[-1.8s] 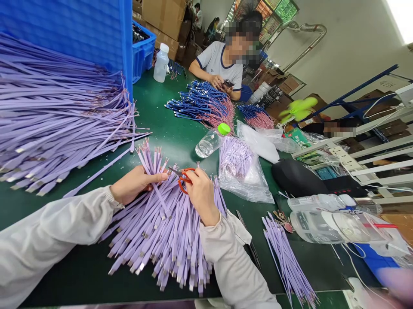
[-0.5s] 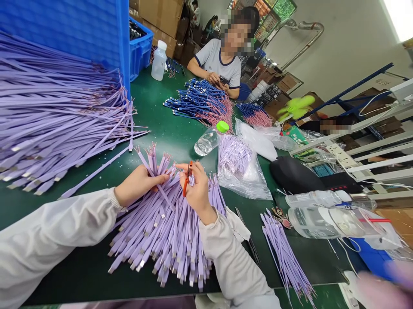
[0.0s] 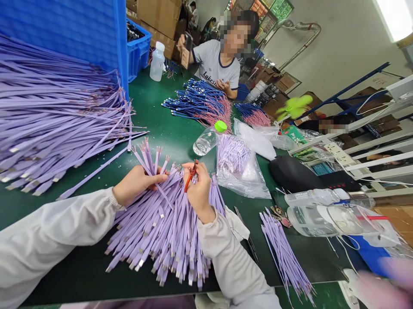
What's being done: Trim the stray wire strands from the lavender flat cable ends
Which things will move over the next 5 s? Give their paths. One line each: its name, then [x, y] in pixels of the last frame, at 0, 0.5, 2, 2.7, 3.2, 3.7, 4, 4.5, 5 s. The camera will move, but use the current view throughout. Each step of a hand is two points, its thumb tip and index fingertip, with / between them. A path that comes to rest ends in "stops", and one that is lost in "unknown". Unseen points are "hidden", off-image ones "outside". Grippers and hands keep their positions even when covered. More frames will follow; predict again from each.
orange-handled scissors: [190, 175] [181, 177] [172, 187] [175, 185] [186, 174] [185, 174] [186, 176] [187, 175] [173, 186]
left hand: [172, 177]/[169, 176] [172, 177]/[168, 176] [166, 171]/[162, 171] [169, 173]/[167, 166] [169, 173]/[170, 174] [171, 172]/[167, 175] [173, 170]/[165, 179] [172, 170]/[169, 174] [168, 167]/[168, 163]
right hand: [188, 170]/[182, 166] [180, 176]/[173, 168] [158, 188]/[167, 201] [162, 182]/[165, 193] [180, 172]/[174, 158] [180, 172]/[173, 161] [179, 172]/[172, 163] [178, 172]/[173, 163] [159, 187]/[165, 198]

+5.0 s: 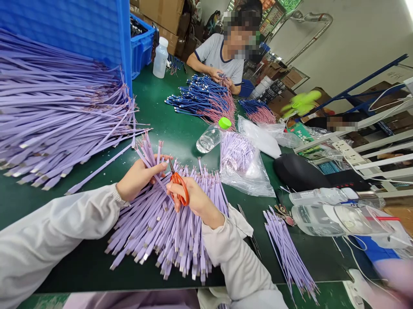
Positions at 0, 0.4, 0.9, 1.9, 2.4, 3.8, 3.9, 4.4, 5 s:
orange-handled scissors: [177, 183] [178, 182] [179, 182] [185, 174] [188, 171] [193, 171] stops
left hand: [172, 164]/[171, 160] [172, 164]/[171, 160] [171, 163]/[171, 160] [171, 166]/[167, 166] [173, 166]/[170, 167] [173, 165]/[170, 167] [173, 165]/[168, 170] [174, 164]/[166, 171] [172, 163]/[168, 166]
right hand: [164, 184]/[169, 194] [164, 182]/[169, 192] [165, 182]/[169, 193] [189, 175]/[185, 170] [190, 170]/[186, 168] [187, 165]/[184, 152] [187, 165]/[184, 151] [188, 165]/[183, 153] [185, 166]/[181, 155]

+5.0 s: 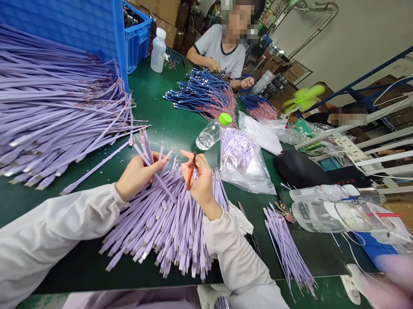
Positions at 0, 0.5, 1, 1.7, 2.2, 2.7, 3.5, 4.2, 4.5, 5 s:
orange-handled scissors: [192, 169] [190, 169] [189, 170] [191, 170] [188, 168] [179, 176] [150, 203] [192, 172] [192, 172] [183, 175]
small bunch of lavender flat cables: [152, 166] [151, 165] [153, 166] [153, 166] [146, 160] [150, 155] [127, 175] [156, 173] stops
left hand: [171, 161]/[167, 164] [168, 161]/[167, 156] [171, 163]/[168, 165] [170, 159]/[169, 164] [155, 144]/[153, 146] [156, 142]/[157, 154] [151, 157]/[143, 160] [175, 173]/[167, 175] [173, 172]/[168, 174] [172, 171]/[167, 172]
right hand: [184, 163]/[179, 152] [183, 164]/[179, 150] [182, 164]/[176, 154] [185, 164]/[177, 158] [186, 165]/[180, 155] [172, 176]/[168, 171] [143, 209]/[147, 202] [183, 167]/[179, 156] [185, 166]/[179, 159] [178, 172]/[172, 165]

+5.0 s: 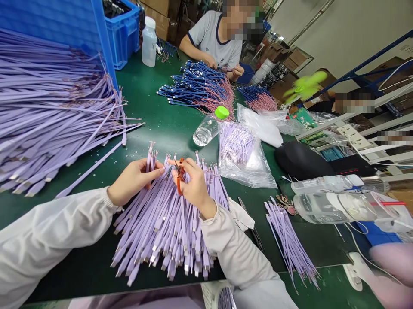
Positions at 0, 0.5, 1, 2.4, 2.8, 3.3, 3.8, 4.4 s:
orange-handled scissors: [179, 173] [175, 177] [169, 182] [181, 172] [184, 168] [186, 166] [177, 173] [183, 168]
left hand: [167, 170]/[163, 171] [164, 164]/[162, 162] [164, 164]/[161, 161] [164, 162]/[161, 163] [168, 167]/[162, 170] [168, 167]/[165, 167] [166, 165]/[163, 169] [166, 164]/[165, 165]
right hand: [174, 171]/[168, 164] [162, 178]/[165, 175] [154, 187]/[161, 195] [165, 172]/[166, 177] [175, 168]/[170, 158] [178, 168]/[173, 157] [174, 172]/[167, 168] [181, 169]/[176, 159]

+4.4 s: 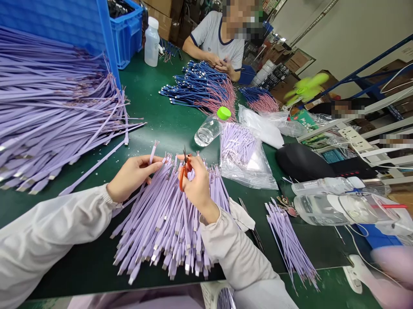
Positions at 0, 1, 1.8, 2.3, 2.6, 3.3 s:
orange-handled scissors: [185, 168] [181, 170] [178, 171] [176, 173] [183, 166] [180, 167]
left hand: [168, 163]/[166, 165] [168, 166]/[164, 169] [170, 165]/[163, 169] [165, 161]/[163, 160] [165, 157]/[162, 163] [165, 159]/[159, 170]
right hand: [183, 168]/[178, 159] [179, 169]/[172, 158] [179, 173]/[169, 157] [176, 175]/[167, 164] [185, 170]/[180, 160] [184, 167]/[179, 163]

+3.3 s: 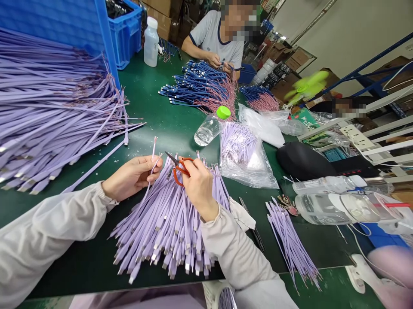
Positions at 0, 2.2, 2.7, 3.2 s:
orange-handled scissors: [180, 167] hidden [302, 232] [302, 232]
large bundle of lavender flat cables: [172, 216] [172, 216] [172, 216] [170, 205]
right hand: [184, 167]/[179, 162] [249, 216]/[245, 211] [214, 200]/[222, 199] [173, 196]/[183, 197]

